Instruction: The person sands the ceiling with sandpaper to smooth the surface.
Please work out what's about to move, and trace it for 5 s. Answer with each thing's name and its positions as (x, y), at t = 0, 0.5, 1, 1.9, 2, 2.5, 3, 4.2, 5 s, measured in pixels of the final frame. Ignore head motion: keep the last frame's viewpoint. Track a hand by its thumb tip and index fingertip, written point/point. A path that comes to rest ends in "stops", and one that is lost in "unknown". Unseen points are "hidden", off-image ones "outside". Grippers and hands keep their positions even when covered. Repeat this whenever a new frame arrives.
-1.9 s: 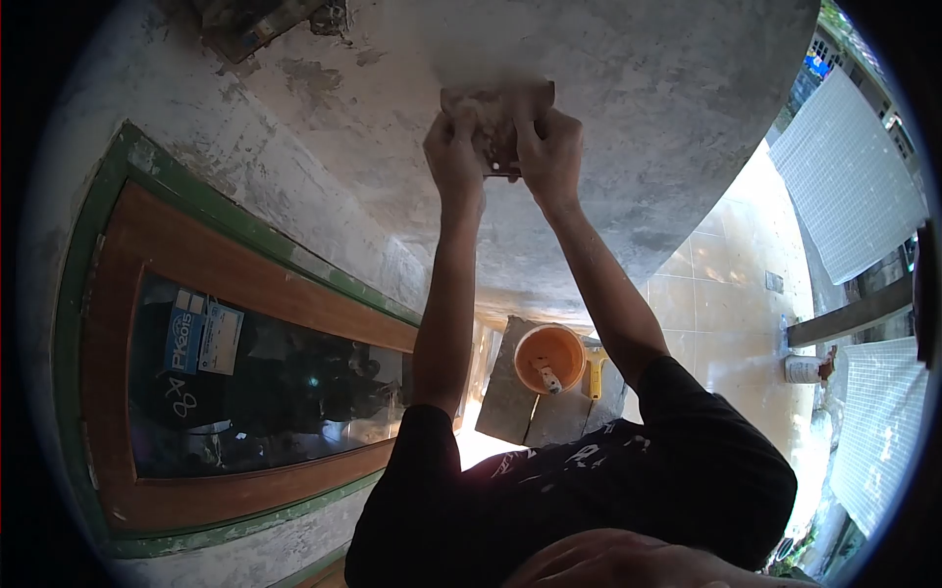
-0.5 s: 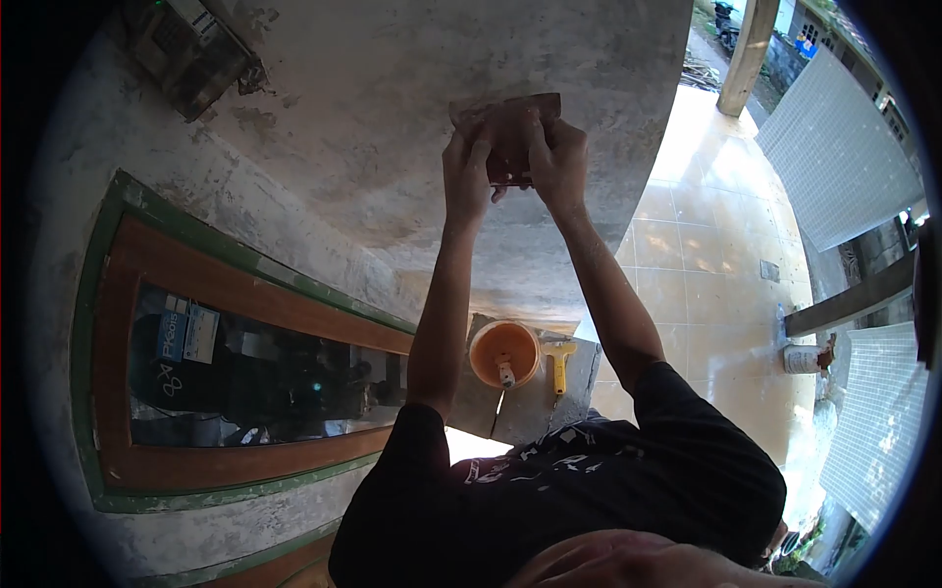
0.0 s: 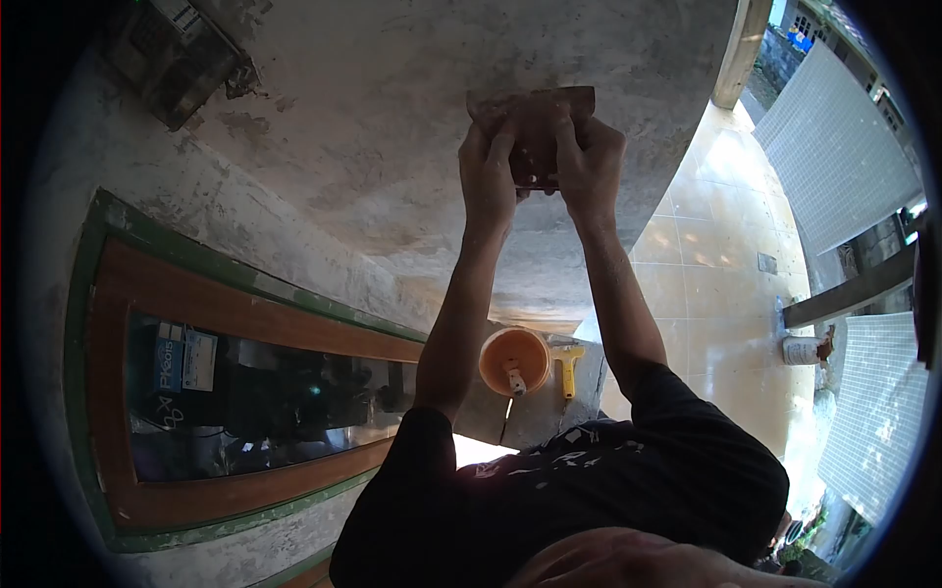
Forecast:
wide reddish-brown scraper: (533, 132) (527, 103) (592, 168) (624, 136) (626, 106) (620, 103) (597, 119) (575, 228) (520, 104)
left hand: (508, 121)/(514, 109) (498, 93)/(510, 88) (573, 191)/(571, 169) (598, 119)/(605, 118) (602, 91)/(612, 93) (595, 82)/(602, 88) (572, 95)/(580, 102) (541, 248)/(537, 240) (457, 321)/(459, 334)
right hand: (557, 107)/(554, 133) (556, 82)/(555, 106) (615, 168)/(608, 164) (652, 115)/(646, 140) (654, 86)/(647, 112) (650, 82)/(642, 113) (625, 100)/(615, 119) (610, 243)/(608, 230) (508, 152)/(509, 156)

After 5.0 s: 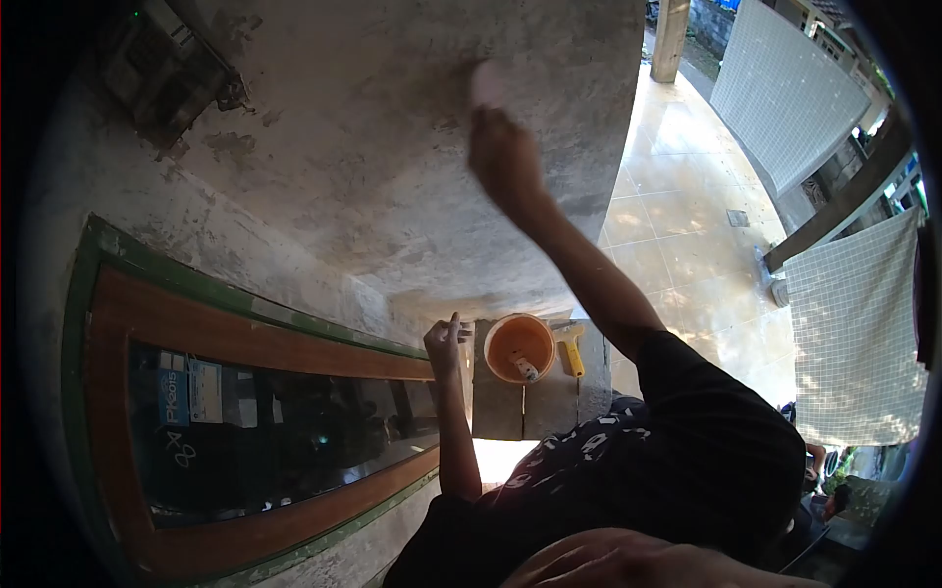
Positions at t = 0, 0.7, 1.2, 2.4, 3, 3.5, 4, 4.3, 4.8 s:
wide reddish-brown scraper: (484, 87) (605, 30) (490, 67) outside outside (563, 241) (514, 276) (537, 286) (530, 287)
left hand: (457, 314)/(461, 327) (435, 321)/(447, 330) (363, 248)/(374, 254) (414, 179)/(324, 157) (366, 211)/(353, 207) (334, 396)/(339, 395) unknown
right hand: (481, 129)/(482, 134) (595, 60)/(594, 57) (516, 75)/(512, 64) (464, 18)/(462, 2) outside/(591, 1) (570, 239)/(572, 257) (522, 274)/(526, 285) (543, 284)/(544, 292) (536, 283)/(539, 289)

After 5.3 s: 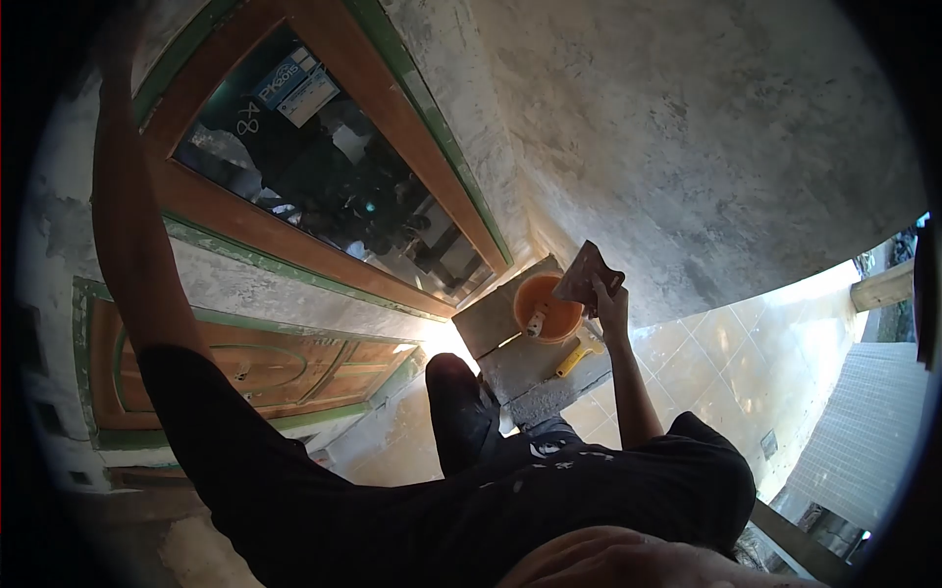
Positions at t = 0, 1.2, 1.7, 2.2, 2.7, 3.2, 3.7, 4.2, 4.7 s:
wide reddish-brown scraper: (587, 275) (541, 236) (440, 152) (461, 105) (533, 86) (560, 63) (676, 16) (787, 18) (796, 33)
right hand: (595, 277)/(590, 283) (554, 236)/(547, 244) (450, 151)/(446, 159) (460, 114)/(467, 119) (525, 99)/(538, 109) (554, 80)/(578, 89) (671, 12)/(674, 31) (816, 22)/(796, 38) (811, 40)/(796, 61)

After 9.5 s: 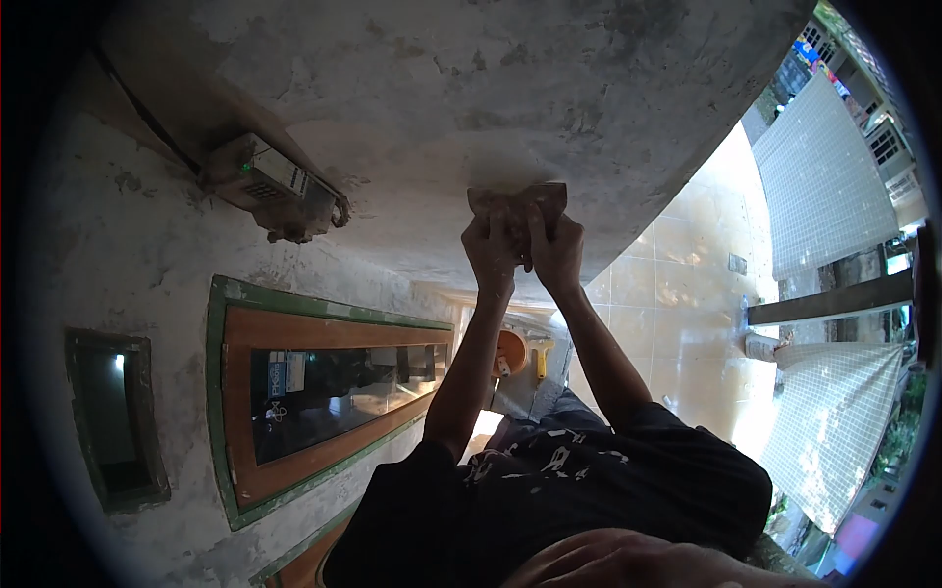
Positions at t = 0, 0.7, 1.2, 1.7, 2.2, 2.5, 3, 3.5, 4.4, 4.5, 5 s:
wide reddish-brown scraper: (518, 218) (513, 215) (518, 224) (493, 188) (460, 170) (510, 227) (533, 213) (521, 204) (500, 170) (510, 184) (509, 178)
left hand: (497, 203)/(511, 219) (489, 202)/(505, 214) (493, 212)/(509, 229) (468, 177)/(491, 193) (417, 161)/(458, 169) (479, 226)/(502, 226) (501, 203)/(519, 196) (480, 193)/(500, 183) (459, 171)/(487, 165) (469, 181)/(496, 178) (469, 169)/(494, 168)
right hand: (531, 209)/(530, 231) (526, 205)/(529, 225) (529, 214)/(531, 231) (510, 184)/(515, 199) (474, 171)/(479, 192) (525, 225)/(524, 233) (547, 206)/(553, 213) (534, 189)/(542, 205) (515, 162)/(530, 180) (525, 172)/(535, 192) (525, 166)/(538, 186)

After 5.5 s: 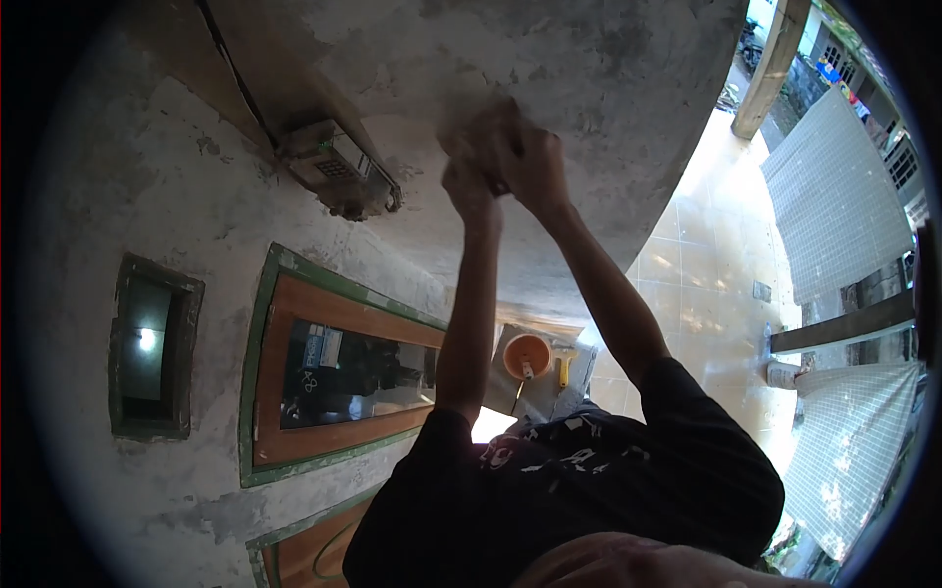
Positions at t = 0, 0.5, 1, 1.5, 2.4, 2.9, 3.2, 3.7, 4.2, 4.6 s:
wide reddish-brown scraper: (486, 143) (539, 203) (557, 190) (549, 178) (537, 186) (522, 164) (501, 139) (523, 208) (511, 197) (465, 145)
left hand: (464, 149)/(485, 161) (539, 208)/(519, 189) (539, 180)/(542, 179) (530, 167)/(536, 164) (517, 178)/(524, 179) (500, 157)/(508, 152) (478, 137)/(486, 131) (504, 200)/(512, 199) (491, 186)/(499, 185) (435, 136)/(454, 133)
right hand: (496, 129)/(508, 144) (551, 197)/(551, 202) (569, 182)/(572, 195) (564, 165)/(565, 181) (551, 174)/(550, 183) (538, 151)/(546, 167) (518, 132)/(520, 142) (533, 200)/(539, 207) (521, 187)/(531, 198) (476, 132)/(485, 143)

